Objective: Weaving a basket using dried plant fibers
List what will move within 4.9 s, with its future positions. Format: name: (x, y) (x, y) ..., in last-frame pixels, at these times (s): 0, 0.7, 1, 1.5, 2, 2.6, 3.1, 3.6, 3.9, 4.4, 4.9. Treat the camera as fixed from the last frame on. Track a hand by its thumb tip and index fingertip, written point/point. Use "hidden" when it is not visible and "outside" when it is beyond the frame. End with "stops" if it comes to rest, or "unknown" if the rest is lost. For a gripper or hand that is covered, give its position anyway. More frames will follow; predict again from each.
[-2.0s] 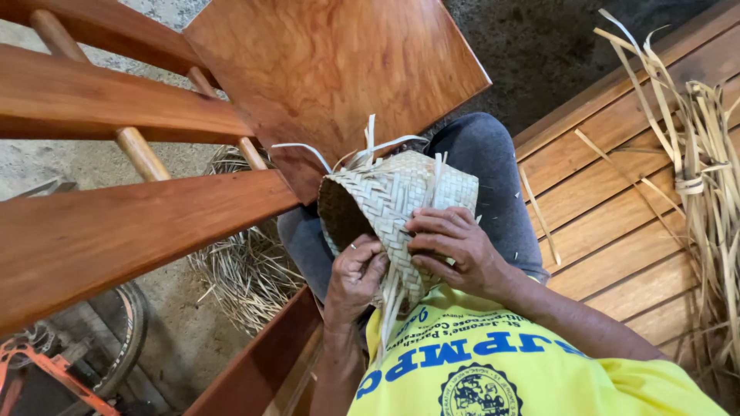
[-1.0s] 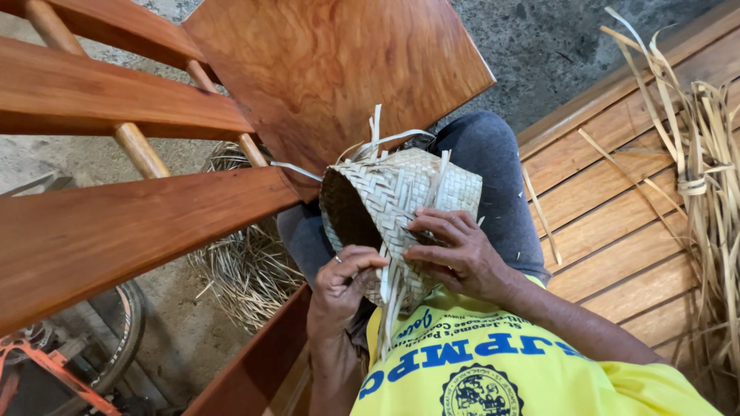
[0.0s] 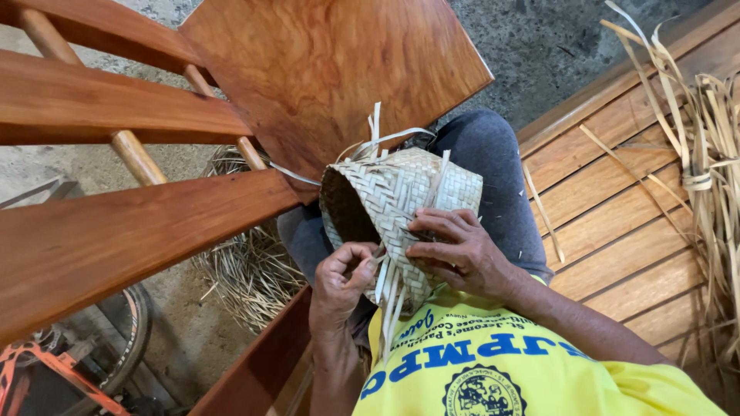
left hand: (372, 266)/(371, 268) (389, 252)/(386, 255) (393, 243)/(378, 225) (396, 242)/(398, 257) (400, 240)/(394, 256) (405, 240)/(401, 255) (398, 272)/(392, 258) (385, 268)/(384, 262) (381, 264)/(384, 258) (391, 267)/(391, 261) (398, 248)/(402, 259)
right hand: (419, 263)/(409, 254) (422, 260)/(409, 249) (420, 259)/(411, 250) (413, 246)/(403, 241) (408, 251)/(395, 251) (411, 253)/(396, 238) (420, 258)/(410, 245) stops

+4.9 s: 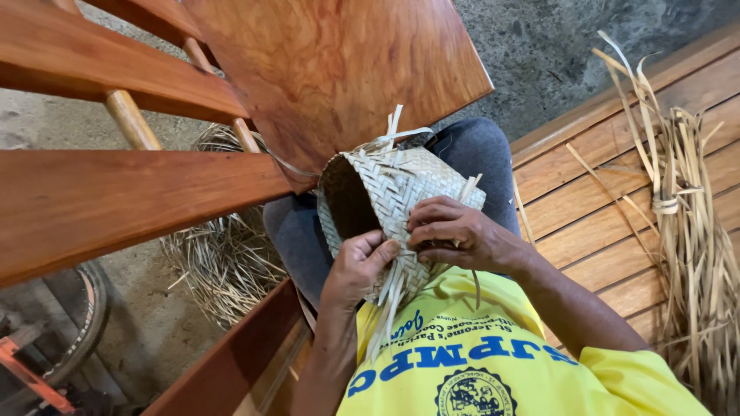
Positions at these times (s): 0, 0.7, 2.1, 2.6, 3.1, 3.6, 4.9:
left hand: (396, 244)/(399, 256) (398, 243)/(394, 262) (396, 264)/(403, 243) (397, 260)/(404, 246) (397, 246)/(401, 248) (374, 246)/(383, 231) (385, 260)/(382, 259)
right hand: (420, 257)/(408, 244) (428, 249)/(415, 250) (416, 265)/(403, 243) (420, 262)/(403, 239) (423, 250)/(409, 248) (426, 249)/(419, 248) (444, 249)/(416, 241)

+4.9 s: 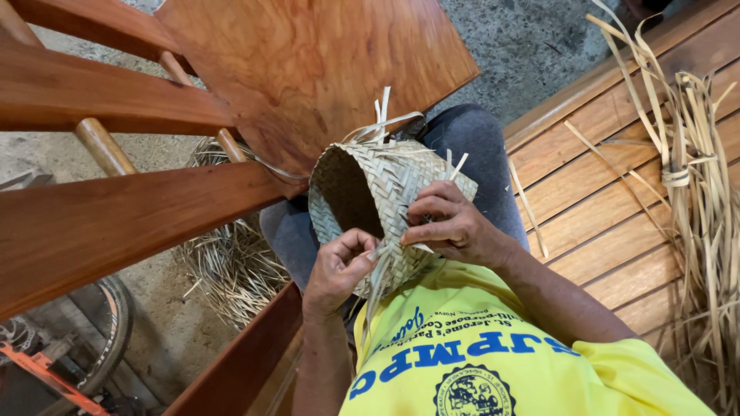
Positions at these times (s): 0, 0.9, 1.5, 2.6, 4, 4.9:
left hand: (375, 257)/(372, 257) (378, 255)/(374, 255) (390, 247)/(381, 244) (395, 236)/(391, 250) (391, 245)/(391, 246) (384, 257)/(388, 250)
right hand: (427, 245)/(400, 238) (426, 245)/(401, 238) (420, 240)/(405, 238) (420, 244)/(399, 240) (432, 261)/(416, 259) (426, 245)/(414, 243)

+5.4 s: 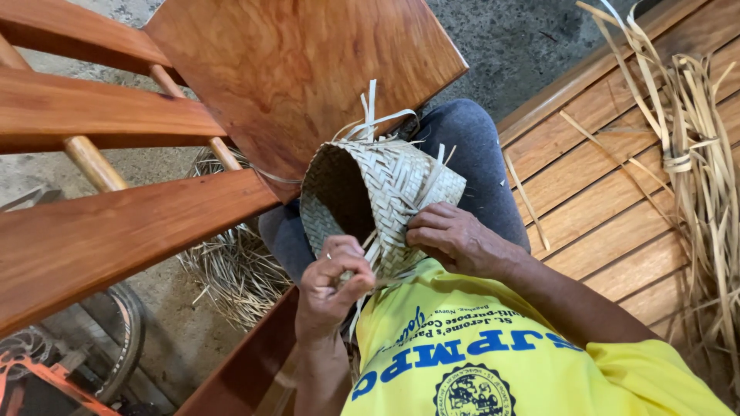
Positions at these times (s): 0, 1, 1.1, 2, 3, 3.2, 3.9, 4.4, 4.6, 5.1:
left hand: (374, 280)/(372, 278) (355, 253)/(351, 256) (356, 253)/(350, 254) (361, 238)/(355, 239) (367, 239)/(360, 241) (366, 239)/(361, 240) (374, 241)/(364, 245) (368, 239)/(360, 237) (373, 239)/(360, 238) (377, 240)/(366, 238)

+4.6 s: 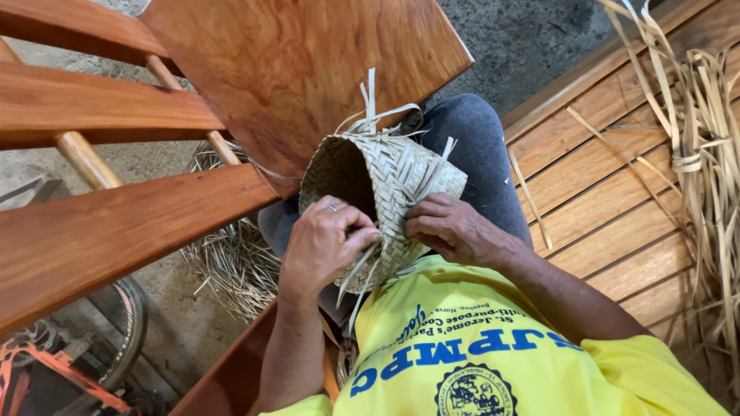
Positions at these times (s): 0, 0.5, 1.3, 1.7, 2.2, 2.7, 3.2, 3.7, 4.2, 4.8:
left hand: (377, 235)/(364, 233) (381, 235)/(370, 233) (388, 229)/(383, 235) (385, 220)/(370, 239) (385, 226)/(373, 248) (381, 243)/(383, 251) (391, 278)/(396, 249) (396, 278)/(393, 247) (386, 265)/(393, 252) (412, 293)/(388, 242)
right hand: (412, 234)/(407, 233) (412, 236)/(407, 233) (398, 241)/(395, 236) (412, 240)/(397, 239) (465, 255)/(440, 263) (456, 263)/(438, 260) (460, 244)/(450, 244) (459, 242)/(450, 243) (461, 244)/(452, 245) (464, 246)/(455, 247)

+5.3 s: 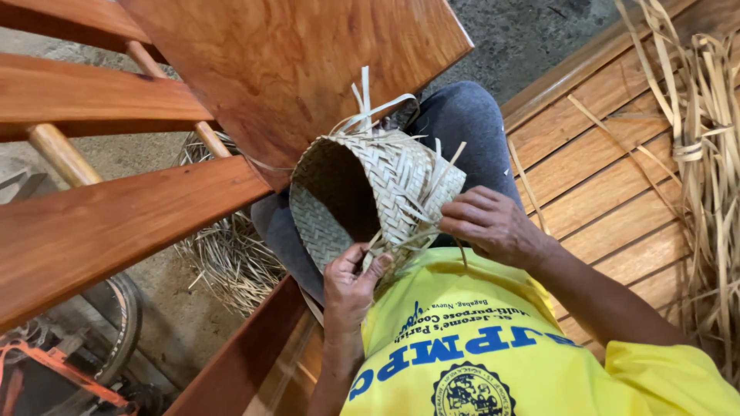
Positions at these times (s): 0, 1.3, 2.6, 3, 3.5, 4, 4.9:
pale woven fiber basket: (370, 201) (384, 195) (386, 196) (387, 195) (385, 195) (384, 199) (390, 200)
left hand: (392, 256)/(388, 252) (386, 239)/(386, 233) (393, 239)/(389, 232) (397, 231)/(380, 215) (402, 233)/(389, 207) (398, 226)/(400, 235) (404, 222)/(410, 228)
right hand: (459, 229)/(435, 222) (415, 233)/(418, 236) (430, 239)/(426, 240) (421, 242)/(419, 239) (422, 241)/(419, 242) (427, 248)/(423, 248) (430, 260)/(427, 257)

